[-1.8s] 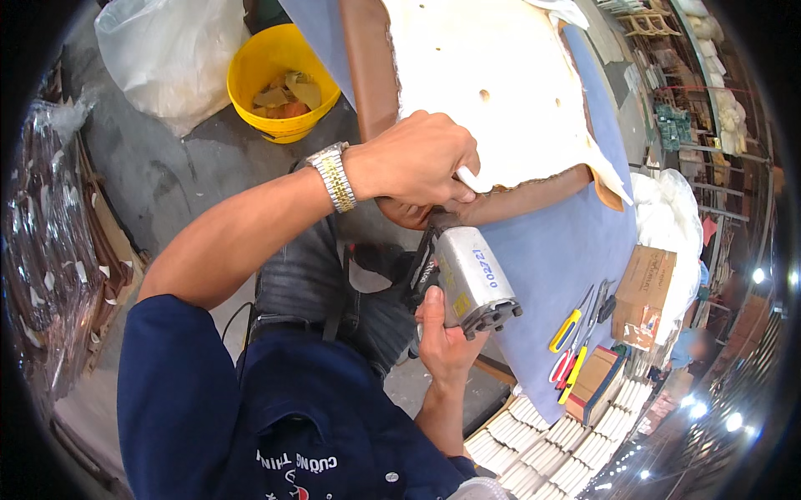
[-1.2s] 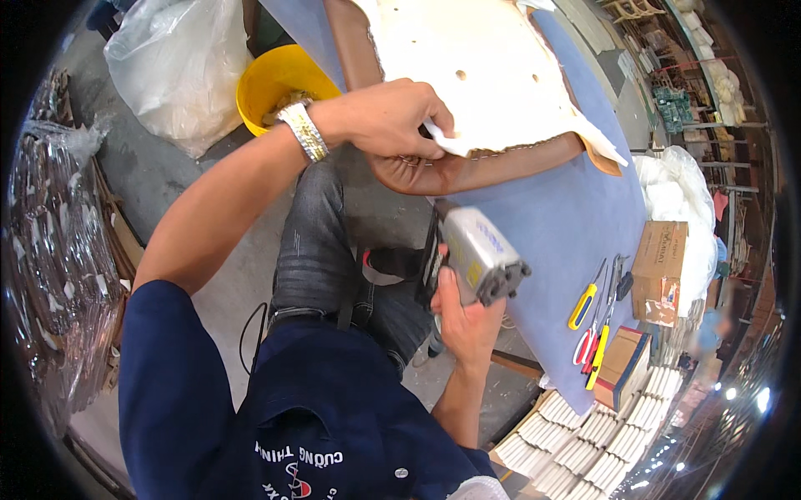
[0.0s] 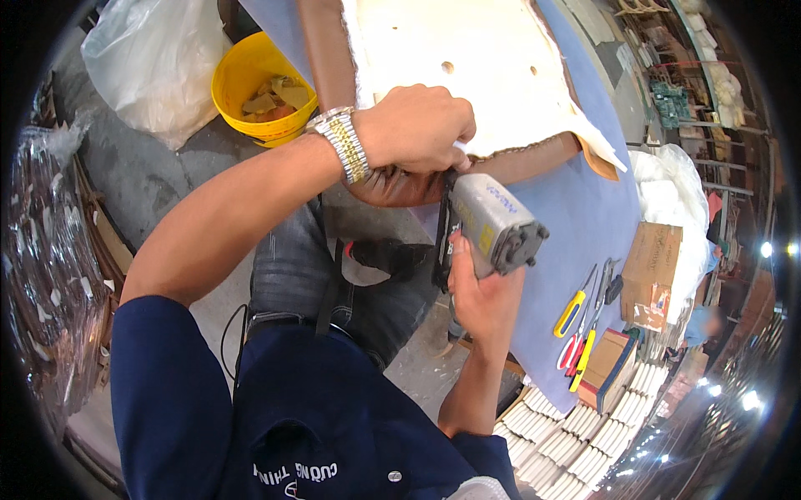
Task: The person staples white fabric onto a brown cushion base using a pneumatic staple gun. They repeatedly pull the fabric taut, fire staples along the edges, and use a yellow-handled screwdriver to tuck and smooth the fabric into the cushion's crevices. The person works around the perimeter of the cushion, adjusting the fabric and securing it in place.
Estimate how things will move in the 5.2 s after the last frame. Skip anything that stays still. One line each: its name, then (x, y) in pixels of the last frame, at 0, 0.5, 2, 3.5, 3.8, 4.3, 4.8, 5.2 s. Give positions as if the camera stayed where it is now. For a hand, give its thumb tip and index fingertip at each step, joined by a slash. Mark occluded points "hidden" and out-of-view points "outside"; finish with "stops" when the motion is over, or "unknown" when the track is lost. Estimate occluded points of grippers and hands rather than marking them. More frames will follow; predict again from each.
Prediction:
silver pneumatic staple gun: (483, 227) (481, 241) (468, 257) (550, 267) stops
yellow-handled screwdriver: (573, 307) (573, 307) (573, 307) (577, 294) (501, 307) (499, 290) (498, 297) (459, 280)
brown seat cushion with white fabric: (451, 69) (451, 68) (454, 66) (504, 92) (505, 92) (506, 96) (494, 99) (503, 94)
left hand: (464, 161)/(446, 141) (450, 171)/(447, 147) (432, 158)/(442, 145) (455, 211)/(485, 172) (484, 184)/(492, 165) (495, 192)/(472, 163) (493, 213)/(500, 192) (469, 177)/(488, 162)
right hand: (456, 241)/(460, 229) (454, 253)/(468, 223) (441, 271)/(460, 237) (567, 307)/(573, 307) (496, 334)/(525, 307) (494, 329)/(520, 295) (511, 315)/(514, 290) (446, 306)/(454, 280)

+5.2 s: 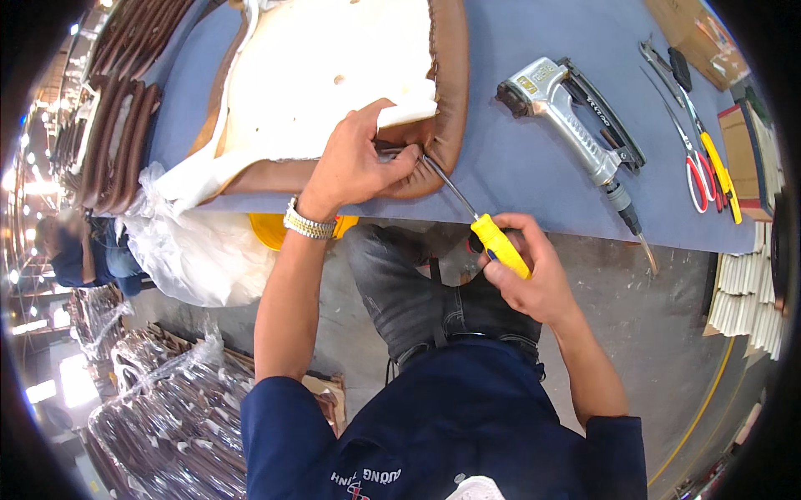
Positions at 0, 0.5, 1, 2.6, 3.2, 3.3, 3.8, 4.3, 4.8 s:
yellow-handled screwdriver: (486, 229) (496, 226) (484, 227) (483, 252) (475, 195) (487, 202) (458, 236) (448, 235) (496, 295)
brown seat cushion with white fabric: (335, 79) (332, 70) (332, 71) (320, 114) (311, 118) (321, 120) (307, 111) (308, 106) (308, 118)
left hand: (402, 147)/(404, 119) (414, 144)/(410, 113) (429, 134)/(417, 113) (401, 161)/(384, 142) (389, 172)/(379, 159) (394, 177)/(388, 165) (368, 167)/(357, 157) (370, 162)/(366, 149) (390, 141)/(389, 126)
right hand: (489, 263)/(490, 229) (505, 255)/(515, 220) (497, 244)/(493, 216) (526, 284)/(505, 245) (538, 230)/(492, 195) (532, 230)/(497, 196) (475, 260)/(471, 231) (478, 231)/(447, 223) (512, 301)/(500, 284)

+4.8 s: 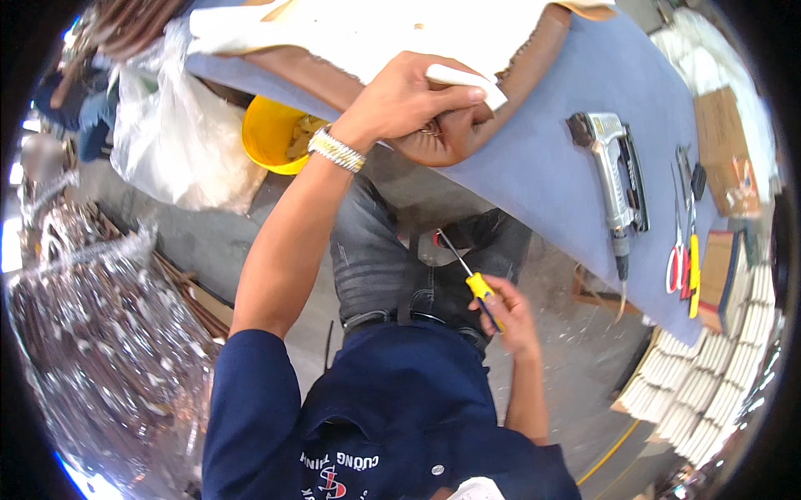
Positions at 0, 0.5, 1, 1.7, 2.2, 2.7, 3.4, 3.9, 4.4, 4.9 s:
silver pneumatic staple gun: (611, 172) (611, 172) (611, 172) (607, 156) (603, 153) (633, 165) (510, 221) (510, 205) (529, 219) (620, 184)
yellow-handled screwdriver: (477, 285) (589, 312) (646, 179) stops
brown seat cushion with white fabric: (413, 37) (403, 40) (401, 30) (415, 34) (425, 10) (407, 25) (400, 33) (405, 34) (406, 44) (405, 31)
left hand: (479, 100)/(476, 88) (451, 113)/(455, 75) (466, 129)/(440, 84) (450, 107)/(436, 103) (436, 150)/(422, 88) (451, 110)/(423, 100) (461, 103)/(423, 108) (457, 105)/(433, 108) (458, 116)/(437, 113) (454, 123)/(410, 100)
right hand: (489, 296)/(480, 277) (594, 328)/(613, 284) (634, 186)/(647, 162) (600, 175)/(617, 152) (591, 172)/(613, 147) (627, 174)/(636, 156) (493, 246)/(505, 214) (479, 235)/(496, 207) (509, 241)/(512, 216) (616, 193)/(630, 167)

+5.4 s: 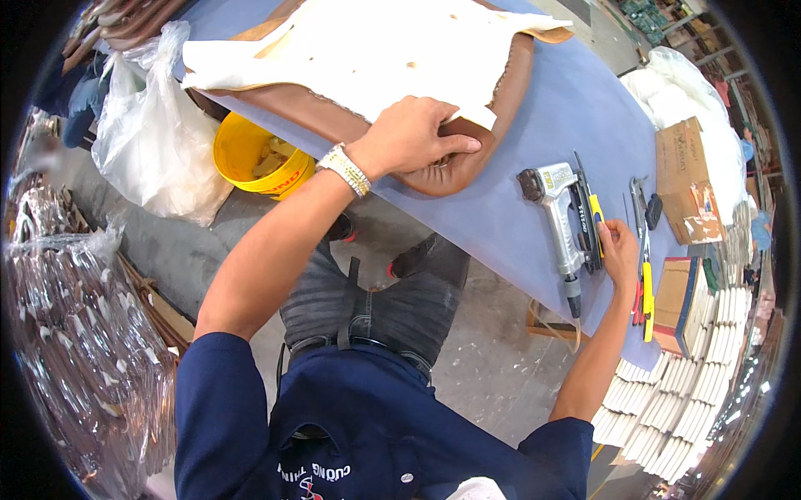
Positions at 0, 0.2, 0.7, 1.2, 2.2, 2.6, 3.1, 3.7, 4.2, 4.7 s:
silver pneumatic staple gun: (563, 219) (563, 219) (563, 219) (563, 219) (553, 201) (525, 241) (450, 213) (444, 199) (450, 248) (445, 239)
yellow-handled screwdriver: (596, 209) (616, 220) (463, 276) (462, 270) (608, 227) stops
brown seat cushion with white fabric: (388, 62) (391, 62) (368, 60) (359, 61) (353, 64) (356, 67) (353, 71) stops
left hand: (470, 146)/(436, 131) (435, 152)/(433, 122) (383, 174)/(369, 129) (377, 149)/(369, 136) (374, 155)/(367, 139) (383, 146)/(390, 126) (382, 145)/(394, 127) (412, 153)/(382, 131) (395, 160)/(380, 127) (382, 152)/(386, 137)
right hand: (603, 227)/(605, 228) (621, 240)/(622, 238) (462, 313)/(479, 274) (464, 307)/(485, 271) (552, 220)/(567, 201) (517, 263)/(537, 241) (430, 249)/(446, 224) (423, 229)/(428, 216) (429, 273)/(445, 241) (410, 272)/(426, 239)

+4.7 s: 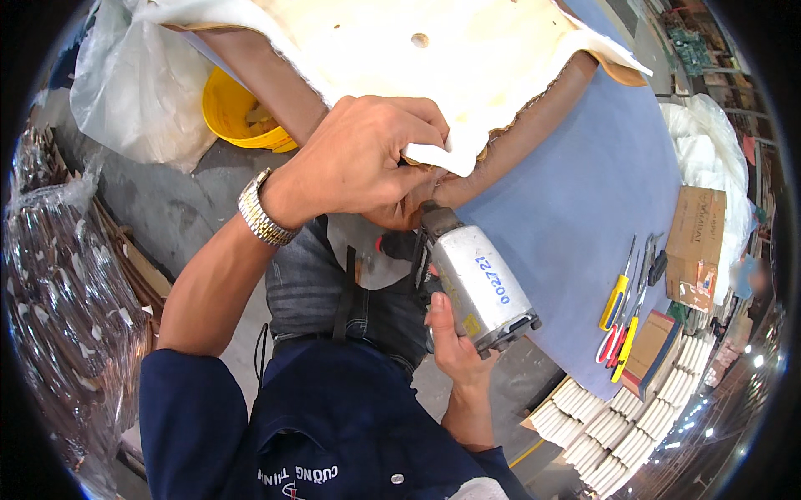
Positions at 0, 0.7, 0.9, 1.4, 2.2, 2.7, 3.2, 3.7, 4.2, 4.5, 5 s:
silver pneumatic staple gun: (468, 281) (459, 303) (481, 254) (580, 265) stops
yellow-handled screwdriver: (618, 291) (618, 291) (618, 291) (618, 291) (510, 327) (511, 320) (476, 302) (491, 316) (506, 310) (481, 297) (472, 286)
brown seat cushion with white fabric: (403, 56) (404, 73) (395, 61) (394, 27) (423, 62) (414, 84) (412, 96) (415, 69) (404, 79) (407, 77) (437, 42)
left hand: (424, 173)/(433, 154) (424, 190)/(437, 170) (436, 175)/(433, 133) (427, 171)/(405, 145) (515, 186)/(483, 157) (511, 187)/(487, 157) (499, 190)/(498, 165) (498, 177)/(482, 153) (503, 189)/(492, 162) (504, 184)/(492, 157) (496, 164)/(485, 153)
right hand: (422, 306)/(448, 276) (405, 332)/(450, 281) (439, 303)/(478, 259) (602, 281)/(619, 271) (496, 347)/(511, 316) (500, 351)/(526, 312) (466, 323)/(471, 295) (471, 322)/(497, 300) (485, 325)/(516, 297) (464, 310)/(476, 285) (464, 293)/(457, 262)

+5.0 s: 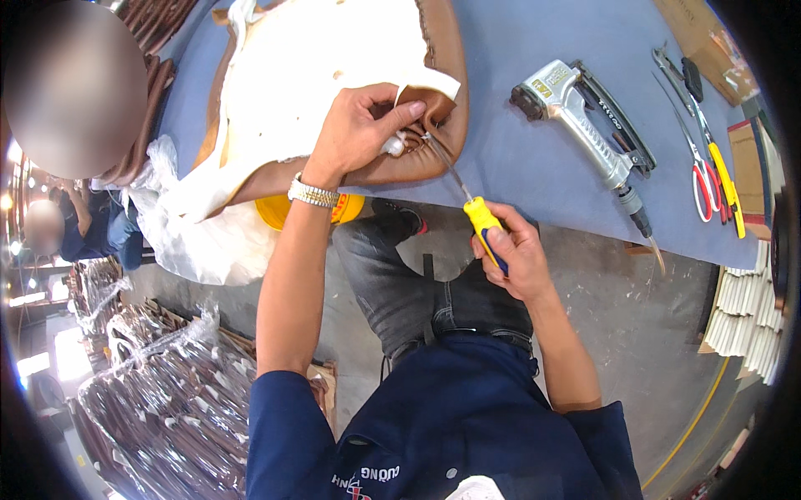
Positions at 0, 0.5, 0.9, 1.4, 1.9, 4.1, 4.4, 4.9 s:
yellow-handled screwdriver: (478, 214) (553, 255) (690, 154) (683, 119) (685, 119) (546, 98) (540, 102) (535, 99)
brown seat cushion with white fabric: (328, 77) (310, 68) stops
left hand: (419, 111)/(414, 111) (354, 76)/(366, 65) (329, 84)/(318, 49) (331, 95)/(309, 54) (329, 88)/(311, 54) (376, 238)/(393, 223) (368, 216)/(379, 206) (366, 267)/(370, 258)
right hand: (490, 227)/(474, 205) (551, 272)/(557, 250) (682, 178)/(690, 160) (677, 129)/(680, 123) (679, 129)/(682, 124) (540, 124)/(549, 103) (537, 124)/(549, 102) (533, 119)/(545, 99)

